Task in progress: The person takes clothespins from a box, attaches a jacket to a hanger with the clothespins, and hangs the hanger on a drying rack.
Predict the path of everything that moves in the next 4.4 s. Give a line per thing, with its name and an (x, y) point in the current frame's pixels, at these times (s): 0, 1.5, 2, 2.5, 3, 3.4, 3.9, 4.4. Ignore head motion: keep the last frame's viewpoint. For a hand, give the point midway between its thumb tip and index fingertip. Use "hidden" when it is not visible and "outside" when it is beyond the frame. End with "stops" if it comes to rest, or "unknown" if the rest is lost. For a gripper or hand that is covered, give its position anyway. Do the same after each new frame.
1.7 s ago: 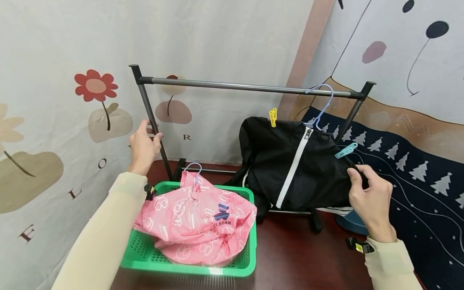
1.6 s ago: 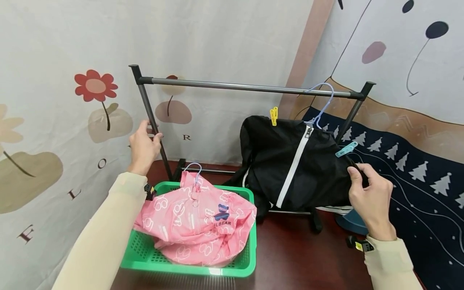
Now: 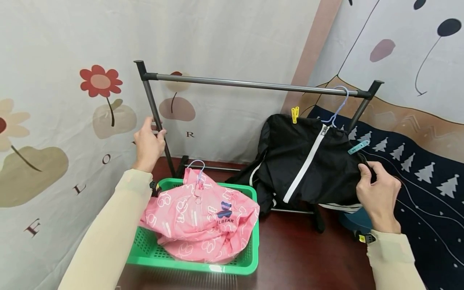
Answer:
left hand: (154, 125) (155, 125) (155, 125) (155, 124) (155, 126) (155, 128) (156, 132) (170, 157)
right hand: (357, 163) (356, 168) (354, 169) (334, 179) (310, 188) (292, 193) (273, 200) (260, 204)

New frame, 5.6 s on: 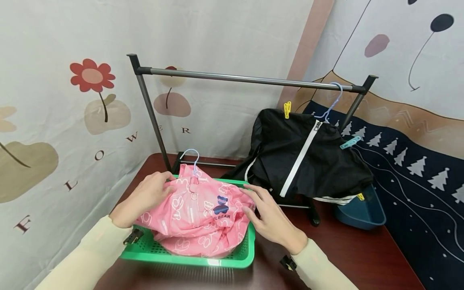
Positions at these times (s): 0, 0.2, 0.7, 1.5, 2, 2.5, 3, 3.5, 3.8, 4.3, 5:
pink jacket on a hanger: (198, 212) (198, 211) (198, 209) (200, 205) (202, 199) (211, 197) (220, 194) (220, 192) (218, 194) (218, 196) (221, 198)
left hand: (168, 187) (167, 186) (169, 181) (171, 170) (170, 156) (181, 152) (163, 155) (163, 169) (149, 168) (164, 159) (175, 160)
right hand: (235, 201) (234, 200) (232, 193) (234, 192) (244, 179) (258, 173) (269, 173) (274, 172) (275, 174) (275, 175) (273, 178)

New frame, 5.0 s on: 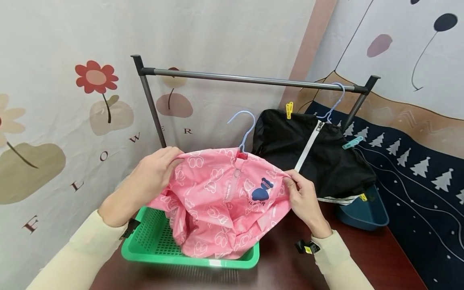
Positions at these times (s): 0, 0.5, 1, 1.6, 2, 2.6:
dark blue plastic box: (363, 207) (363, 207) (363, 207) (363, 207) (363, 210) (366, 216)
right hand: (275, 178) (277, 179) (306, 188) (344, 212) (350, 220) (357, 225)

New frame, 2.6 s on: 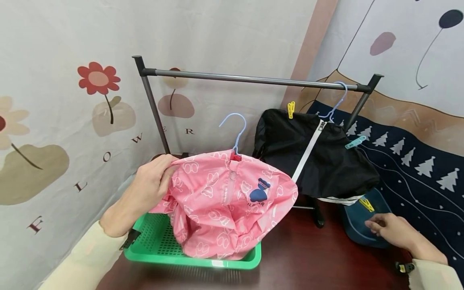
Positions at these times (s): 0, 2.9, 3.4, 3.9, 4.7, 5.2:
dark blue plastic box: (369, 217) (379, 220) stops
teal clothespin: hidden hidden hidden (375, 194) (387, 171) (388, 163)

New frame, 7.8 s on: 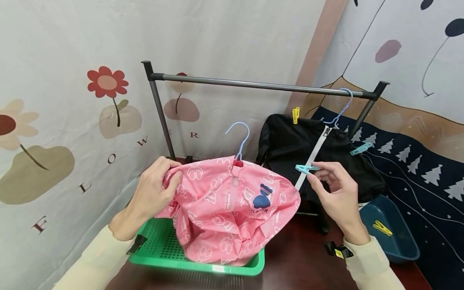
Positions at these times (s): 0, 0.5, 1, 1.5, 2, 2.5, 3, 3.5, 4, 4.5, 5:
teal clothespin: (306, 169) (294, 171) (287, 171) (281, 171) (273, 170) (266, 169) (260, 169) (254, 166) (246, 165) (238, 163) (231, 161)
right hand: (305, 171) (295, 173) (287, 173) (281, 173) (272, 172) (264, 172) (257, 171) (250, 169) (242, 168) (234, 167) (226, 163)

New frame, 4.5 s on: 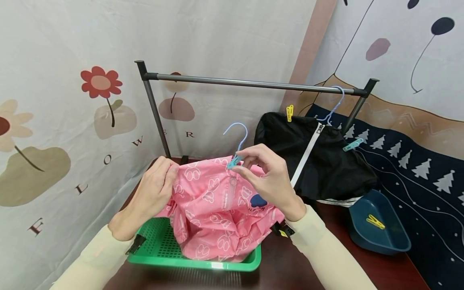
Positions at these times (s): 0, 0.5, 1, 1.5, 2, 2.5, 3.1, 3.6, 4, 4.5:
teal clothespin: (234, 162) (228, 160) (219, 158) (213, 159) (203, 162) (197, 164) (198, 168) (196, 162) stops
right hand: (231, 165) (223, 162) (214, 159) (208, 157) (197, 156) (187, 157) (185, 161) (185, 161) (190, 163) (201, 172)

